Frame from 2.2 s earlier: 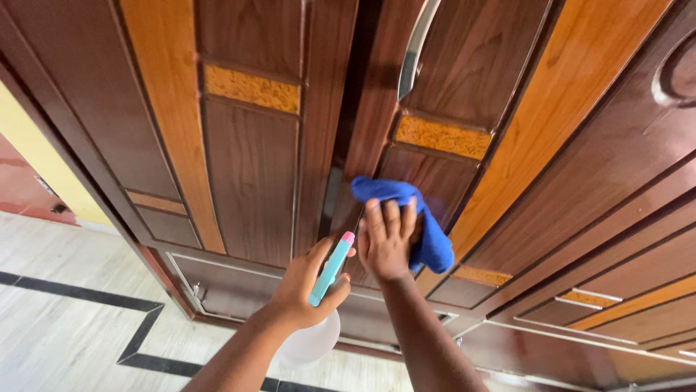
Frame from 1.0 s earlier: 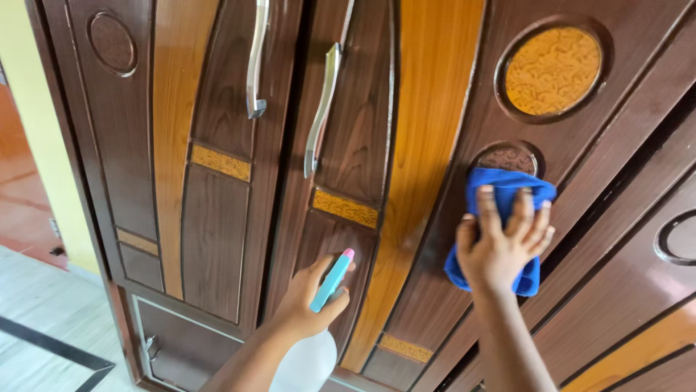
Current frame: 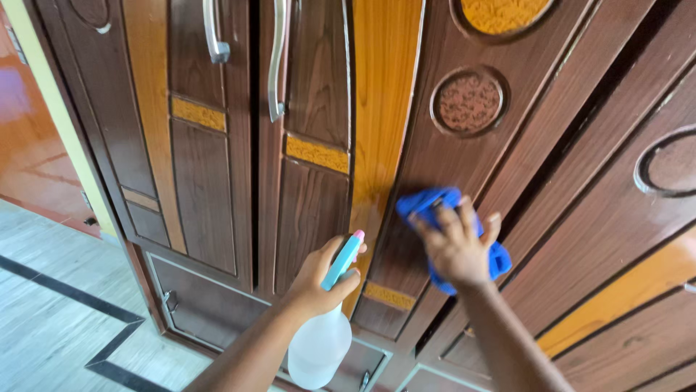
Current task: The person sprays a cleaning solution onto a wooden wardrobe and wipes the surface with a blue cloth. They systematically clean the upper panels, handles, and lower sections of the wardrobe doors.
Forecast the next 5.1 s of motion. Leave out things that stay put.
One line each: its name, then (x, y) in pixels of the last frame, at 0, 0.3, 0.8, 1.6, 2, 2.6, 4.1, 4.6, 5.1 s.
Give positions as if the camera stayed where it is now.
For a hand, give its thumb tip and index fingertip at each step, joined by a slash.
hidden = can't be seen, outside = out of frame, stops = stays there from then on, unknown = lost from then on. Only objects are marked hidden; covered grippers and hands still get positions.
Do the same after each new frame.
white spray bottle with teal and pink trigger: (325, 320) (332, 316) (325, 312) (301, 310) (305, 307) (268, 316) (254, 312) (230, 322) (189, 306)
blue cloth: (451, 234) (467, 214) (411, 292) (363, 296) (401, 308) (385, 299) (409, 332) (387, 340) (319, 310)
left hand: (356, 272)/(359, 240) (361, 277)/(364, 246) (351, 285)/(353, 261) (323, 285)/(322, 257) (326, 283)/(329, 257) (292, 289)/(294, 259) (273, 286)/(272, 258) (247, 295)/(247, 268) (212, 286)/(209, 256)
right hand: (429, 236)/(417, 219) (441, 210)/(436, 193) (388, 300)/(378, 288) (330, 305)/(320, 292) (390, 322)/(369, 308) (371, 314)/(349, 298) (402, 345)/(377, 331) (373, 355)/(353, 336) (303, 324)/(286, 310)

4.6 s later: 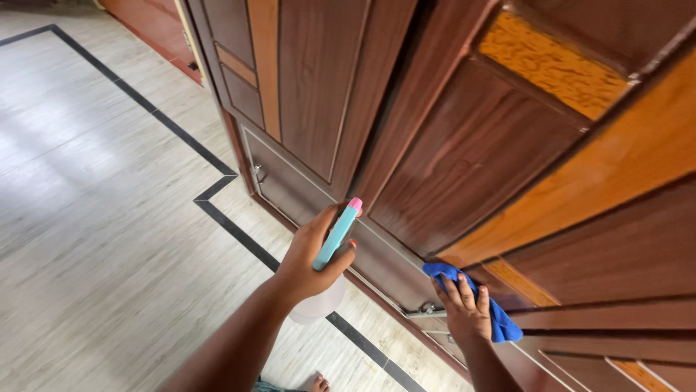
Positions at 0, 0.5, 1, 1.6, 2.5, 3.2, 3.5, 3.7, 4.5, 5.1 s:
white spray bottle with teal and pink trigger: (325, 274) (281, 239) (294, 210) (338, 225) (327, 205) (331, 197) (337, 213) (336, 218) (397, 239) (437, 308)
blue cloth: (474, 298) (407, 243) (432, 177) (642, 243) (478, 152) (572, 309) (504, 302) (469, 290) outside (529, 313)
left hand: (350, 247)/(355, 209) (309, 221)/(310, 179) (338, 179)/(344, 135) (394, 190)/(408, 151) (378, 171)/(392, 134) (381, 175)/(403, 144) (383, 191)/(409, 158) (390, 200)/(418, 170) (451, 216)/(477, 177) (503, 272)/(523, 225)
right hand: (452, 305)/(436, 279) (387, 251)/(372, 230) (405, 181)/(385, 154) (611, 245)/(635, 224) (433, 147)/(435, 120) (551, 302)/(592, 300) (520, 296)/(577, 314) (493, 284)/(540, 292) outside (499, 314)/(488, 290)

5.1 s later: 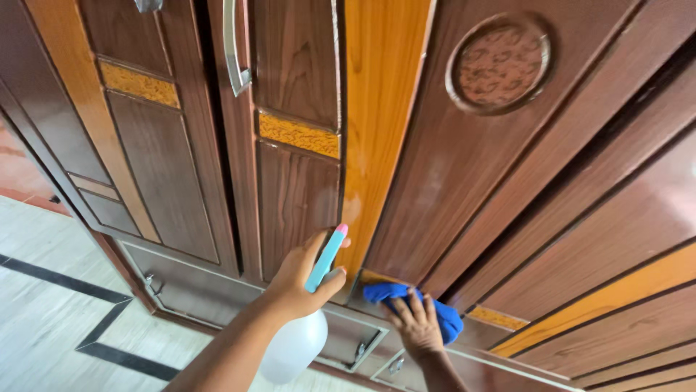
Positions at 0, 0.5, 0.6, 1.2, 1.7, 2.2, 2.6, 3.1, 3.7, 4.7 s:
white spray bottle with teal and pink trigger: (302, 320) (426, 267) (445, 247) outside outside outside hidden outside hidden hidden
blue cloth: (415, 307) (534, 296) (620, 289) hidden hidden hidden hidden hidden hidden hidden
left hand: (340, 271)/(341, 234) (446, 281)/(447, 221) (463, 268)/(470, 207) outside unknown
right hand: (396, 319)/(380, 302) (507, 293)/(494, 276) (551, 272)/(537, 251) unknown

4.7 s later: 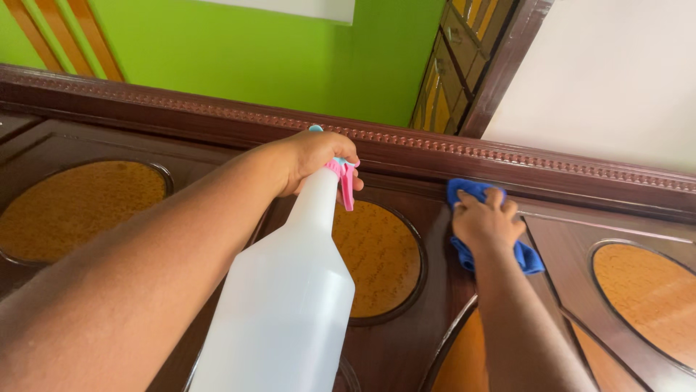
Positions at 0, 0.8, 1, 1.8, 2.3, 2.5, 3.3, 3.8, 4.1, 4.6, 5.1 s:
white spray bottle with teal and pink trigger: (290, 285) (259, 284) (248, 285) (223, 270) (203, 273) (174, 270) (171, 273) (147, 275) (149, 294) (168, 295) (229, 329)
blue cloth: (486, 223) (435, 206) (481, 217) (396, 207) (398, 199) (416, 206) (319, 189) (303, 197) (358, 205) (480, 238) (434, 240)
left hand: (354, 159)/(358, 166) (338, 162)/(338, 173) (328, 166)/(328, 174) (301, 142)/(303, 152) (279, 148)/(283, 153) (259, 145)/(263, 151) (251, 150)/(256, 158) (239, 145)/(247, 152) (251, 161)/(259, 167) (281, 159)/(290, 163) (313, 173)/(314, 173)
right hand: (460, 203)/(463, 192) (412, 199)/(404, 178) (454, 205)/(451, 186) (364, 196)/(357, 182) (376, 188)/(369, 177) (384, 189)/(382, 178) (296, 185)/(283, 174) (272, 193)/(264, 180) (338, 198)/(325, 183) (453, 226)/(446, 207) (407, 233)/(397, 215)

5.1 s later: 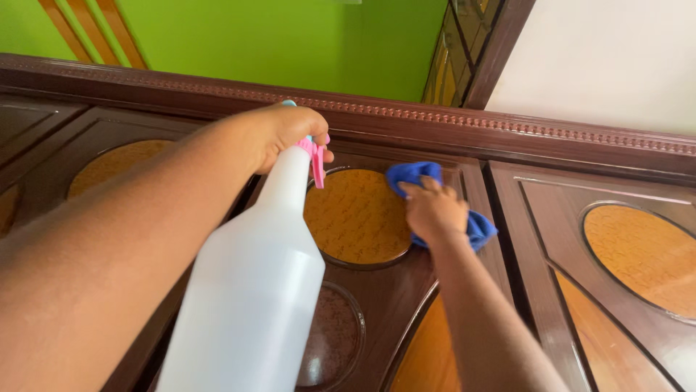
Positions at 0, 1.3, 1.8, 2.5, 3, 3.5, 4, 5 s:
white spray bottle with teal and pink trigger: (259, 272) (182, 275) (205, 259) (173, 255) (132, 299) (142, 319) (115, 332) (196, 352)
blue cloth: (437, 204) (337, 208) (369, 192) (306, 185) (329, 211) (292, 242) (347, 251) (414, 263)
left hand: (323, 140)/(325, 142) (286, 164)/(281, 162) (268, 148)/(274, 146) (247, 139)/(250, 142) (223, 182)/(226, 181) (215, 210)/(219, 174) (201, 218)/(221, 206) (250, 228)/(263, 198)
right hand: (412, 197)/(403, 182) (305, 204)/(297, 186) (344, 181)/(339, 165) (273, 183)/(265, 169) (301, 205)/(295, 188) (258, 244)/(250, 226) (320, 239)/(317, 217) (381, 256)/(374, 232)

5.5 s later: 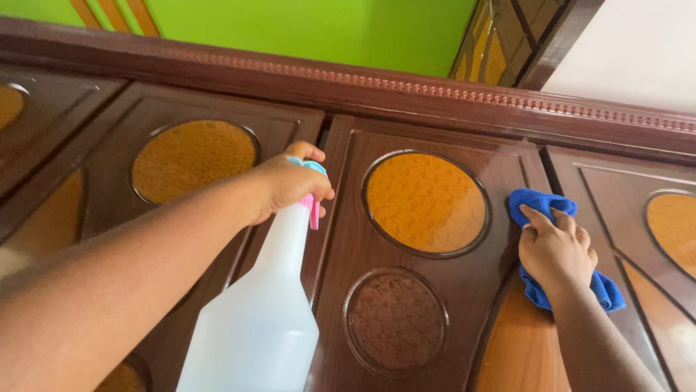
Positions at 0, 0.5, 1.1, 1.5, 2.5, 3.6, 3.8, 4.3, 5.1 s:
white spray bottle with teal and pink trigger: (263, 305) (245, 292) (286, 282) (315, 273) (334, 268) (284, 273) (280, 267) (275, 260) (284, 303)
blue cloth: (560, 248) (440, 223) (401, 229) (534, 231) (500, 222) (509, 214) (542, 218) (472, 180) (444, 202)
left hand: (323, 194)/(323, 159) (315, 181)/(321, 151) (360, 169)/(363, 143) (394, 161)/(398, 137) (400, 152)/(405, 138) (357, 161)/(361, 140) (348, 152)/(353, 134) (340, 152)/(348, 137) (355, 189)/(360, 172)
right hand: (527, 227)/(525, 204) (406, 211)/(400, 188) (372, 229)/(359, 201) (505, 215)/(502, 192) (462, 208)/(457, 185) (480, 196)/(476, 176) (511, 201)/(507, 183) (434, 165)/(434, 149) (411, 191)/(405, 173)

